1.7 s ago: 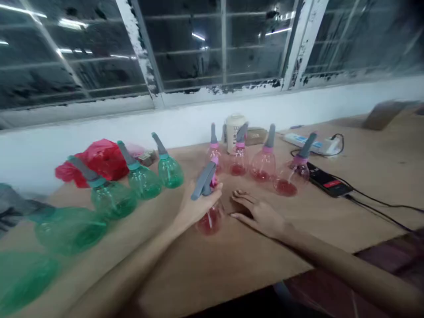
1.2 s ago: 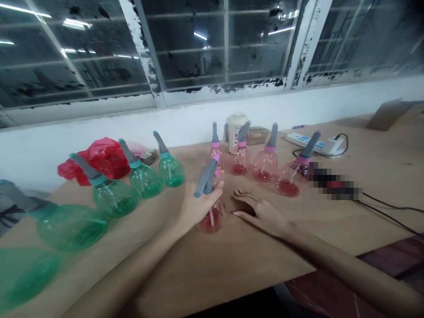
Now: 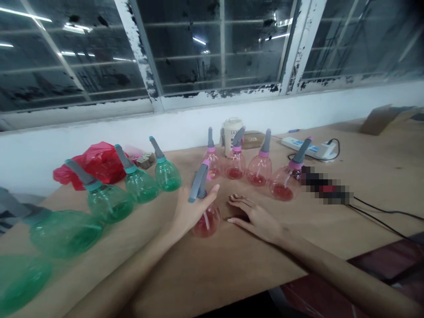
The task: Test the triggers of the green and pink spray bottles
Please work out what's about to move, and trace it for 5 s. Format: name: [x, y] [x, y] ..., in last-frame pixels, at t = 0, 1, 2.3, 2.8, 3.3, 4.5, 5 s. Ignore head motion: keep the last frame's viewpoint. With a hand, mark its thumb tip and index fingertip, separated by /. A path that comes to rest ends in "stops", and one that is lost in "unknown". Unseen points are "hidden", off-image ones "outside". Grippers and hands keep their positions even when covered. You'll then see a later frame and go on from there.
pink spray bottle: [204, 212] [193, 172] [190, 164] stops
green spray bottle: [15, 282] [15, 282] [15, 282] [15, 282] [15, 282] [15, 282] [31, 299]
left hand: [216, 187]/[210, 188] [203, 183]/[184, 166] [200, 210]/[191, 194] [193, 264]/[184, 246] [178, 261]/[170, 247] [9, 309]/outside unknown
right hand: [231, 221]/[228, 203] [233, 223]/[229, 205] [326, 196]/[323, 190] [314, 192]/[323, 179] [316, 194]/[321, 184] unknown

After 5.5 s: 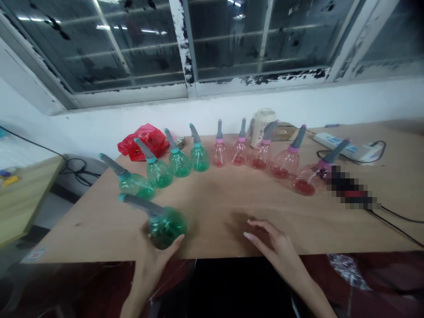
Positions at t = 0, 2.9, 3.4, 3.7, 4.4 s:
green spray bottle: [163, 223] [227, 204] [237, 211] [240, 210] [242, 211]
left hand: [178, 235]/[155, 219] [236, 220]/[216, 194] [246, 232]/[231, 199] [245, 232]/[236, 199] unknown
right hand: [249, 236]/[248, 227] [285, 273]/[270, 240] [224, 203]/[228, 180] [227, 194]/[227, 178] [230, 192]/[232, 182]

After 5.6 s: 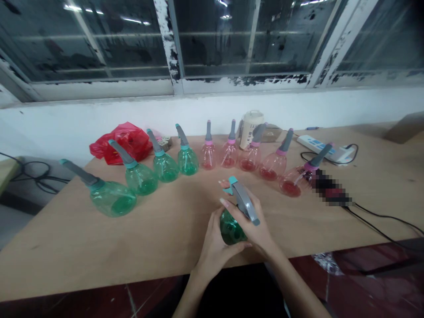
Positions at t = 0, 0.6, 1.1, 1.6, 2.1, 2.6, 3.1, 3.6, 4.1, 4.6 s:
left hand: [248, 243]/[228, 206] [249, 244]/[229, 204] [248, 243]/[228, 206] [249, 244]/[232, 207] [249, 244]/[232, 207] [251, 246]/[230, 202] [251, 250]/[231, 208] stops
right hand: [225, 203]/[224, 187] [221, 200]/[225, 196] [224, 201]/[223, 189] [225, 204]/[226, 188] [225, 204]/[225, 189] [227, 200]/[228, 199] [227, 204]/[227, 188] [228, 204]/[227, 188] [226, 199]/[229, 200] [227, 204]/[228, 188]

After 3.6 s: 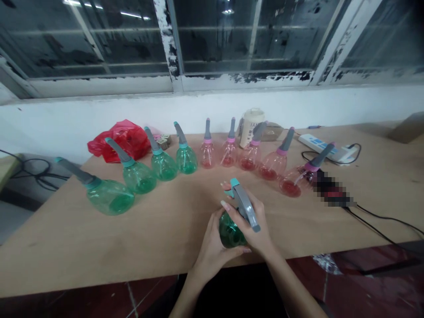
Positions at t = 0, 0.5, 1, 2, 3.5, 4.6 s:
green spray bottle: [234, 223] [233, 221] [235, 222] [234, 222] [73, 242] [61, 236]
green spray bottle: [105, 193] [105, 193] [105, 193] [105, 193] [105, 193] [108, 205]
left hand: [248, 250]/[228, 208] [249, 250]/[227, 205] [249, 252]/[228, 208] [249, 250]/[228, 206] [104, 246]/[71, 244] [59, 269]/outside
right hand: [224, 205]/[224, 188] [223, 200]/[226, 200] [224, 204]/[225, 188] [222, 202]/[225, 196] [171, 234]/[172, 214] [89, 198]/[100, 191]

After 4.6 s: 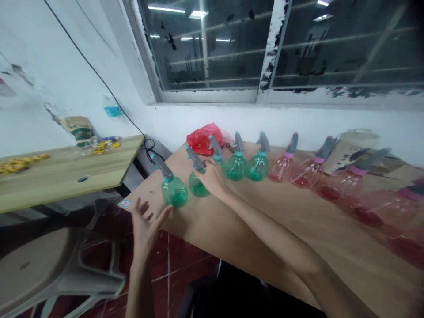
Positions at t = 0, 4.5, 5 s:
green spray bottle: [198, 178] [311, 243] [313, 244]
left hand: [171, 208]/[140, 196] [320, 271]/[299, 223] [326, 275]/[302, 223]
right hand: [193, 169]/[197, 167] [313, 217]/[314, 206] [314, 216]/[316, 213]

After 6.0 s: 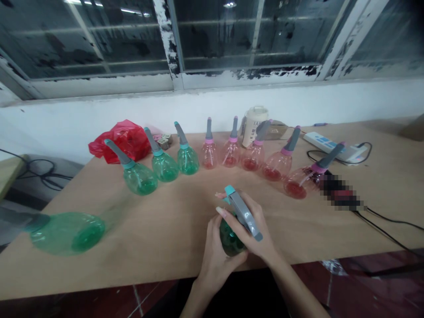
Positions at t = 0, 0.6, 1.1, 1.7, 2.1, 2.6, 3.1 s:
right hand: [222, 212]/[221, 201] [222, 209]/[224, 208] [223, 212]/[220, 195] [225, 212]/[223, 199] [226, 212]/[222, 195] [224, 208]/[226, 210] [225, 211]/[223, 194]

